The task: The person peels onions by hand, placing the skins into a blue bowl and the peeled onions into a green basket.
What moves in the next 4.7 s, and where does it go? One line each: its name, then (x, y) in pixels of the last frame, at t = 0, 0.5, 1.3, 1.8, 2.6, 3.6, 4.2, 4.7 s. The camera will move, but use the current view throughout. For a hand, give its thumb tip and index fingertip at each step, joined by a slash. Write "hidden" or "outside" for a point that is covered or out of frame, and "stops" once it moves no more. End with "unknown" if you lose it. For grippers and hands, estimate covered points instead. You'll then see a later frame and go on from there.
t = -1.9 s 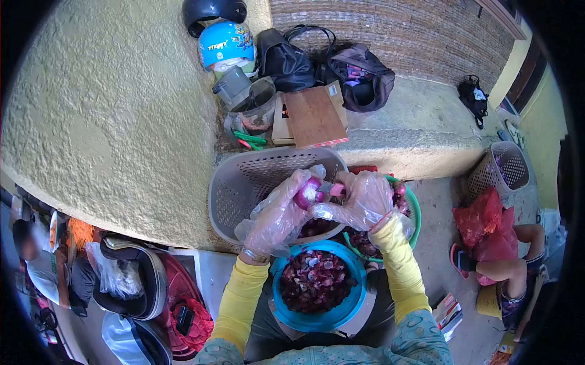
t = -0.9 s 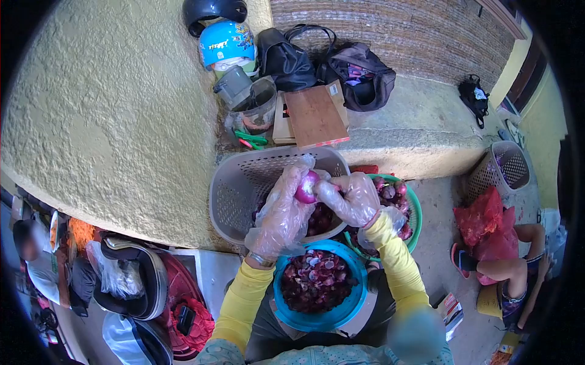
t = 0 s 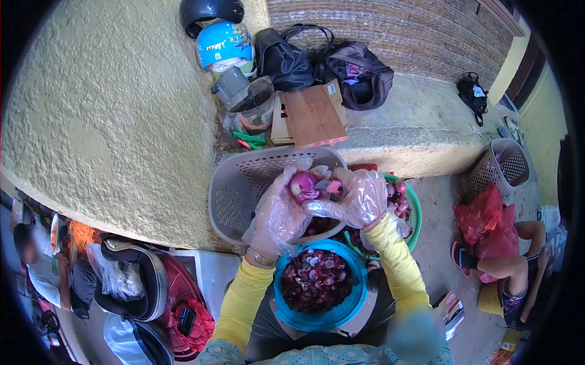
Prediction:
small pink-handled knife: (333, 187) (329, 193) (325, 224) (341, 183) (336, 187) (337, 227) (336, 225) (339, 209)
left hand: (288, 167)/(307, 164) (290, 166)/(309, 165) (281, 165)/(297, 155) (300, 173)/(316, 164) (298, 173)/(315, 166) (328, 202)/(305, 156) (321, 196)/(307, 164) (315, 191)/(297, 158)
right hand: (308, 210)/(329, 178) (306, 210)/(323, 183) (310, 244)/(332, 217) (315, 205)/(342, 181) (316, 198)/(334, 180) (332, 253)/(346, 224) (326, 247)/(346, 224) (338, 221)/(343, 209)

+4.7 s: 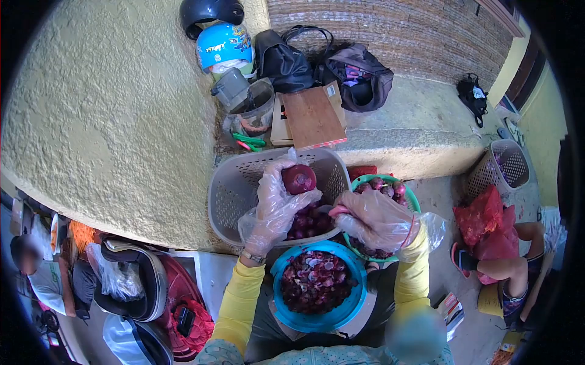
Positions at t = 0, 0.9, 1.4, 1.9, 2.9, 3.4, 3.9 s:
peeled purple onion: (299, 180) (286, 176) (286, 181) (287, 181) (289, 185) (293, 190) (295, 186)
small pink-handled knife: (337, 211) (331, 185) (317, 204) (315, 203) (313, 207) (312, 206) (323, 186)
left hand: (314, 193)/(296, 160) (265, 170)/(279, 148) (269, 174)/(285, 156) (271, 178)/(283, 160) (268, 178)/(286, 164) (271, 166)/(305, 165) (270, 166)/(299, 163)
right hand: (337, 223)/(341, 211) (336, 185)/(320, 164) (313, 214)/(307, 167) (310, 211)/(306, 166) (310, 217)/(304, 168) (308, 216)/(300, 173) (322, 196)/(317, 159)

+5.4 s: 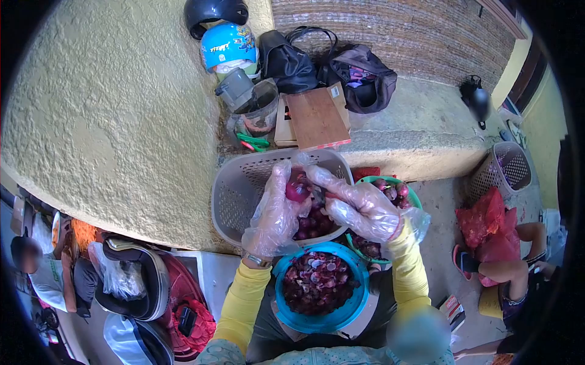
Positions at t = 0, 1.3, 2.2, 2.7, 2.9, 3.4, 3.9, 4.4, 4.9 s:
small pink-handled knife: (329, 194) (365, 190) (399, 181) (396, 182) (395, 183) (389, 186) (362, 184) (364, 191) (349, 199)
unpeeled pinkish-red onion: hidden hidden hidden hidden (393, 204) (372, 194) (332, 197) (324, 194) (323, 197)
left hand: (274, 166)/(303, 166) (292, 173)/(299, 168) (298, 176)/(311, 168) (296, 176)/(309, 168) (294, 175)/(307, 168) (338, 198)/(335, 168) (338, 212)/(333, 180) (324, 187)/(327, 177) (309, 179)/(320, 178)
right hand: (330, 208)/(316, 170) (369, 200)/(367, 191) (393, 186)/(397, 181) (390, 221)/(395, 204) (390, 223)/(394, 204) (374, 207)/(372, 181) (346, 186)/(343, 191) (349, 190)/(343, 186) (330, 200)/(329, 187)

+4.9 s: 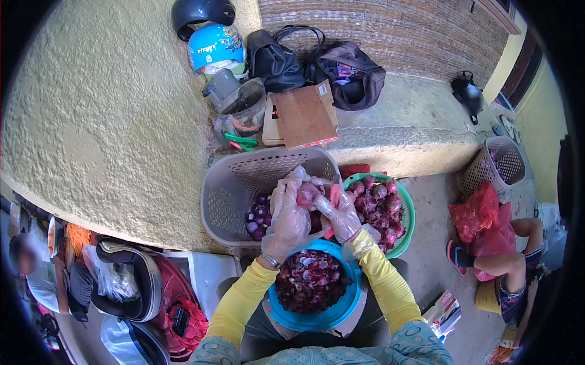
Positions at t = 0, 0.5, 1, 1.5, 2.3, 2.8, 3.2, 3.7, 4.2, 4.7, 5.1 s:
small pink-handled knife: (335, 197) (331, 204) (330, 203) (341, 200) (352, 194) (348, 192) (347, 192) (344, 192) (328, 199) (331, 202) (331, 216)
unpeeled pinkish-red onion: (308, 195) (316, 208) (311, 207) (324, 201) (333, 190) (327, 192) (326, 193) (325, 192) (311, 200) (296, 195) (291, 200)
left hand: (293, 178)/(304, 177) (307, 190)/(311, 185) (289, 187)/(296, 182) (314, 195)/(320, 183) (318, 210)/(320, 223) (321, 277)/(325, 253) (318, 269)/(316, 266) (312, 216)/(300, 186) (315, 217)/(305, 181) (306, 207)/(291, 180) (301, 211)/(288, 183)
right hand: (314, 198)/(314, 185) (310, 215)/(310, 190) (317, 208)/(304, 193) (321, 212)/(316, 192) (343, 188)/(328, 176) (336, 191)/(325, 179) (336, 195)/(323, 183) (331, 190)/(325, 180) (310, 201)/(310, 189) (325, 185)/(319, 190) (331, 209)/(321, 203)

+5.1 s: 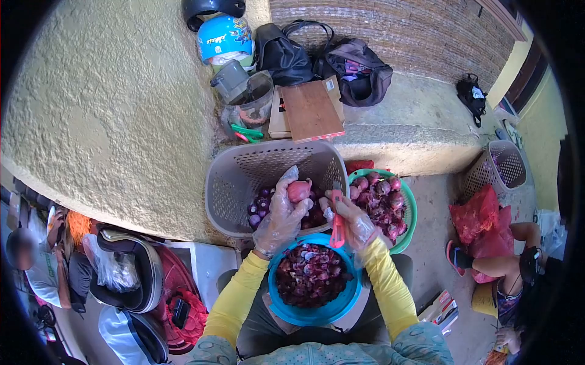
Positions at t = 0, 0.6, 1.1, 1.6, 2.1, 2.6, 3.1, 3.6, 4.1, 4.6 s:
small pink-handled knife: (337, 209) (336, 260) (334, 267) (331, 266) (327, 265) (326, 266) (326, 266) (327, 268) (325, 272) (335, 280)
unpeeled pinkish-red onion: (299, 191) (300, 242) (309, 259) (308, 256) (309, 257) (311, 259) (311, 260) (311, 261) (304, 272) (305, 270)
left hand: (308, 202)/(296, 174) (309, 252)/(297, 223) (315, 271)/(305, 246) (315, 266)/(305, 243) (317, 267)/(306, 243) (318, 267)/(306, 244) (320, 267)/(307, 251) (320, 267)/(306, 252) (308, 278)/(313, 257) (312, 275)/(310, 256)
right hand: (338, 202)/(327, 195) (338, 276)/(334, 253) (339, 283)/(343, 260) (335, 284)/(339, 262) (333, 286)/(335, 262) (332, 286)/(334, 262) (329, 286)/(335, 261) (332, 291)/(335, 267) (339, 292)/(329, 269) (341, 292)/(342, 274)

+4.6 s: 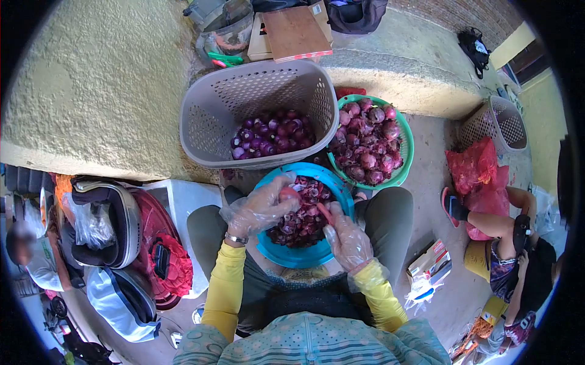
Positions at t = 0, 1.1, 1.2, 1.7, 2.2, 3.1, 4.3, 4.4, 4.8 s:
small pink-handled knife: (324, 211) (312, 140) (316, 138) (323, 144) (332, 175) (324, 161) (316, 163) stops
unpeeled pinkish-red onion: (289, 198) (283, 142) (293, 143) (299, 150) (306, 148) stops
left hand: (296, 204)/(294, 182) (265, 127)/(283, 123) (274, 130)/(293, 127) (310, 165)/(306, 127) (312, 157)/(310, 128) (310, 155)/(308, 137) (313, 152)/(310, 138) stops
right hand: (331, 227)/(332, 205) (298, 157)/(302, 146) (295, 157)/(308, 145) (308, 157)/(311, 142) (330, 191)/(338, 169) (320, 186)/(336, 160) (314, 174)/(316, 165) (313, 174)/(313, 164) (313, 173)/(312, 160)

